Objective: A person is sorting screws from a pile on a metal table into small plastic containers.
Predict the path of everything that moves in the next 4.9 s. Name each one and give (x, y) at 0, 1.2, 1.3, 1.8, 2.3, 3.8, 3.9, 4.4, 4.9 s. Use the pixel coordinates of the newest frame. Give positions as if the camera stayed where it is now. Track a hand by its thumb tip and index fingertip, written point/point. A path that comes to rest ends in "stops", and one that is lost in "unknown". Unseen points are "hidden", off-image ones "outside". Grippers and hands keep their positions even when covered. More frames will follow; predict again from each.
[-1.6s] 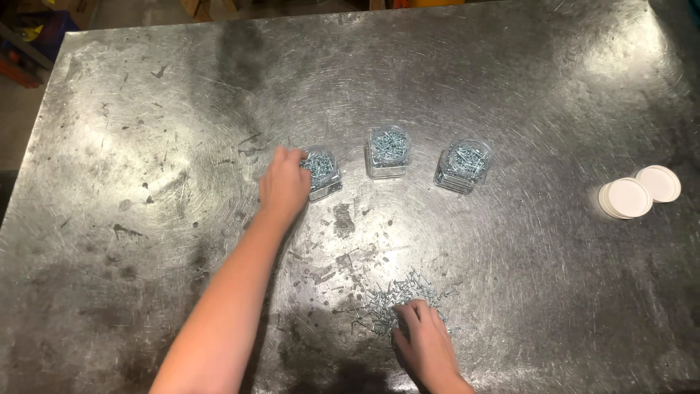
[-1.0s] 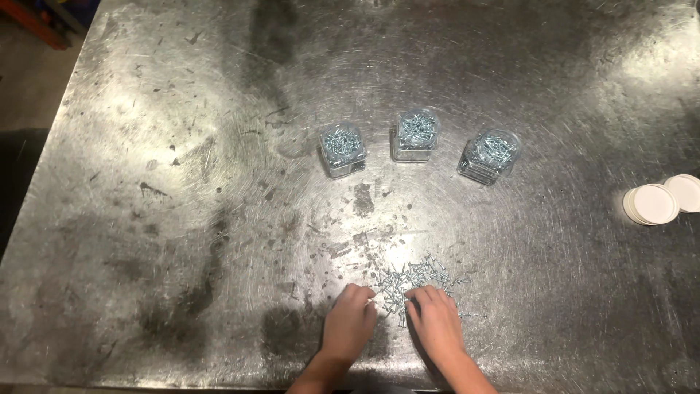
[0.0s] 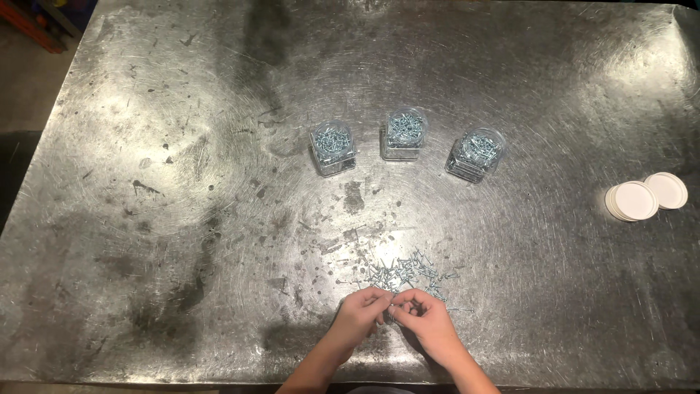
small silver screw: (392, 300) (320, 133) (325, 135) hidden hidden hidden hidden hidden hidden
small silver screw: hidden hidden hidden hidden hidden (385, 290) (385, 291) (382, 293) (327, 172)
left hand: (389, 298)/(395, 302) (318, 135)/(319, 137) (317, 137)/(323, 140) (308, 145)/(314, 140) (321, 137)/(319, 142) (383, 295)/(386, 285) (380, 295)/(385, 290) (376, 297)/(378, 296) (329, 171)/(329, 169)
right hand: (390, 311)/(389, 306) (405, 305)/(400, 310) (403, 304)/(400, 313) (407, 305)/(397, 305) (410, 302)/(398, 302) (389, 294)/(386, 297) (388, 295)/(384, 298) (386, 294)/(383, 302) (392, 308)/(392, 297)

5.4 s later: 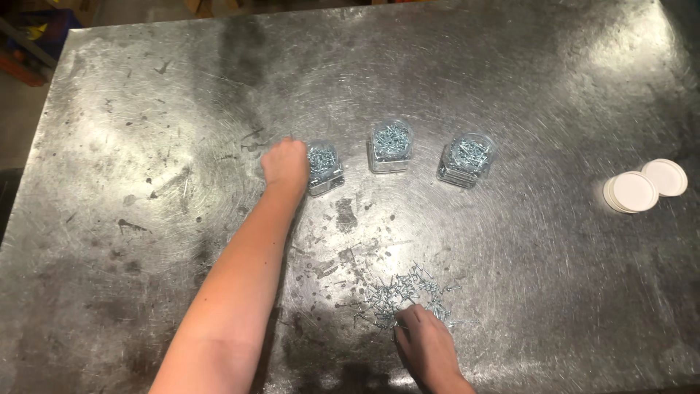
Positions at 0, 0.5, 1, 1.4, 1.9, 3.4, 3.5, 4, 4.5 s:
left hand: (287, 166)/(297, 166) (342, 280)/(335, 305) (364, 332)/(363, 339) (368, 325)/(370, 315) (363, 324)/(363, 326) (303, 163)/(316, 159) (302, 163)/(314, 159) (310, 216)/(312, 216) (381, 316)/(383, 306)
right hand: (399, 326)/(396, 327) (390, 328)/(390, 325) (385, 323)/(386, 321) (384, 323)/(386, 319) (382, 323)/(384, 323) (389, 328)/(392, 331) (391, 326)/(392, 332) (391, 325)/(390, 329) (394, 312)/(387, 304)

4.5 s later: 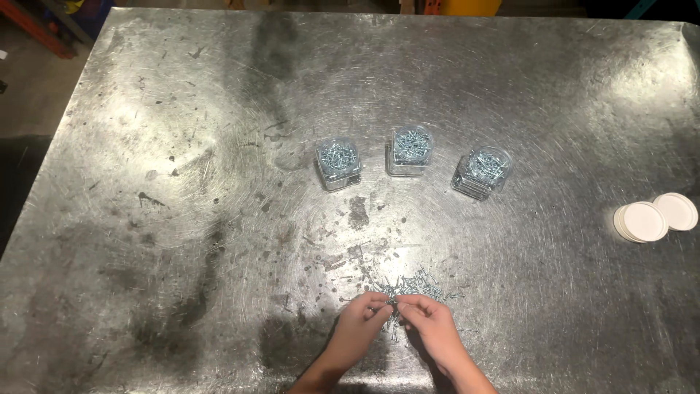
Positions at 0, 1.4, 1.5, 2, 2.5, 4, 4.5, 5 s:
small silver screw: (394, 303) (374, 304) (374, 303) (337, 201) (345, 142) hidden hidden hidden
small silver screw: hidden hidden hidden hidden hidden (397, 301) (426, 163) (405, 148)
left hand: (389, 308)/(391, 300) (372, 310)/(375, 308) (373, 306)/(376, 305) (337, 200)/(337, 201) (340, 146)/(340, 139) (390, 298)/(390, 295) (369, 312)/(376, 317) (362, 305)/(368, 311)
right hand: (400, 308)/(393, 300) (395, 291)/(398, 291) (394, 291)/(396, 291) (405, 308)/(404, 312) (410, 309)/(408, 316) (402, 303)/(397, 304) (430, 162)/(427, 167) (409, 145)/(405, 151)

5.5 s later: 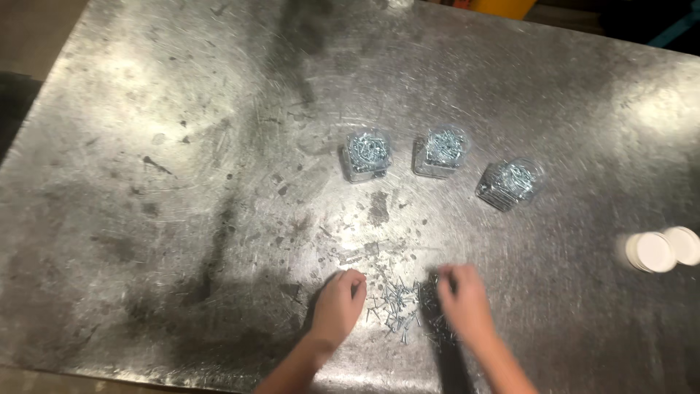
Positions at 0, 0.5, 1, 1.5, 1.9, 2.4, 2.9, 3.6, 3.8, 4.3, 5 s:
small silver screw: hidden hidden hidden hidden hidden (431, 320) (429, 322) (450, 151) (450, 151) hidden hidden
left hand: (364, 288)/(367, 284) (388, 310)/(383, 296) (374, 312)/(386, 302) (378, 308)/(388, 299) (424, 320)/(426, 314) (428, 319)/(428, 313) (427, 320)/(425, 315) (408, 350)/(411, 348) (404, 342)/(405, 338) (388, 322)/(391, 327) (393, 322)/(392, 320)
right hand: (443, 280)/(439, 274) (418, 317)/(419, 307) (409, 313)/(409, 307) (407, 311)/(412, 308) (424, 319)/(430, 327) (434, 326)/(426, 322) (435, 324)/(435, 325) (454, 146)/(454, 158) (455, 150)/(452, 153) (443, 305)/(441, 293) (432, 342)/(427, 335)

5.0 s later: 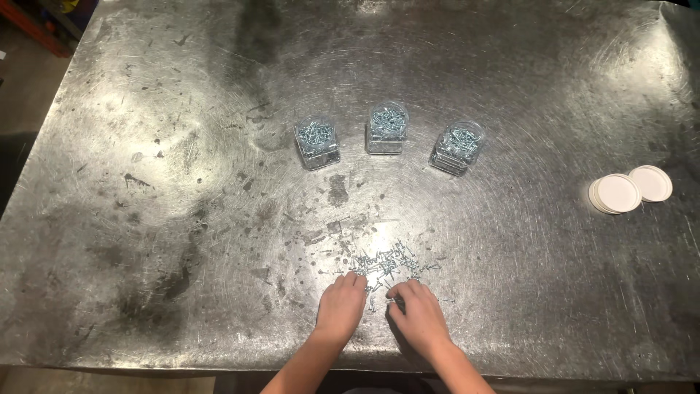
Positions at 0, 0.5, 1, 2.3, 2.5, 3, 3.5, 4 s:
small silver screw: hidden hidden (388, 292) (475, 151) (465, 133) (453, 136) hidden hidden
left hand: (360, 292)/(361, 291) (352, 300)/(364, 293) (376, 293)/(378, 286) (372, 298)/(372, 296) (372, 298)/(371, 294) (370, 290)/(369, 289) (362, 291)/(363, 284) (387, 289)/(381, 285)
right hand: (392, 303)/(389, 298) (398, 305)/(392, 299) (391, 301)/(389, 296) (476, 149)/(480, 146) (467, 133)/(471, 132) (455, 138)/(458, 134) (466, 147)/(464, 146) (383, 298)/(378, 290)

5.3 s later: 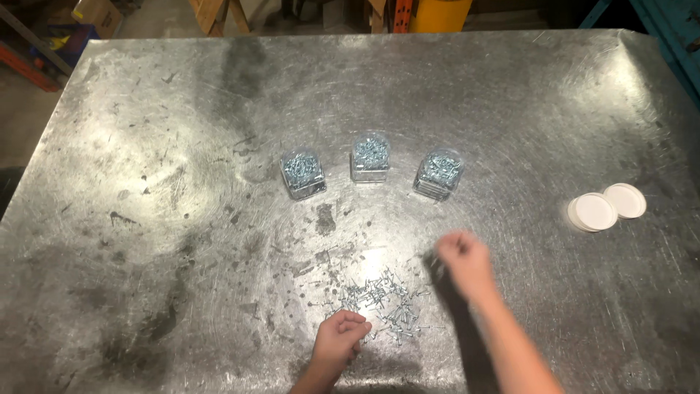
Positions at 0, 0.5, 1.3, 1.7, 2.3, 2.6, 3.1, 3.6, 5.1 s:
small silver screw: (439, 250) (458, 159) hidden hidden hidden hidden hidden hidden hidden
small silver screw: hidden hidden hidden (378, 331) (375, 337) (375, 336) (377, 335) (408, 300) hidden
left hand: (370, 326)/(366, 324) (362, 327)/(359, 326) (362, 319)/(361, 319) (377, 328)/(372, 331) (371, 337)/(370, 337) (372, 338)/(371, 337) (374, 338)/(374, 337) (373, 336)/(375, 335) (366, 332)/(367, 337)
right hand: (439, 246)/(438, 246) (462, 160)/(463, 160) (378, 309)/(371, 302) (379, 333)/(380, 349) (375, 342)/(377, 340) (379, 334)/(381, 360) (382, 339)/(380, 343) (410, 302)/(407, 302) (431, 326)/(432, 319)

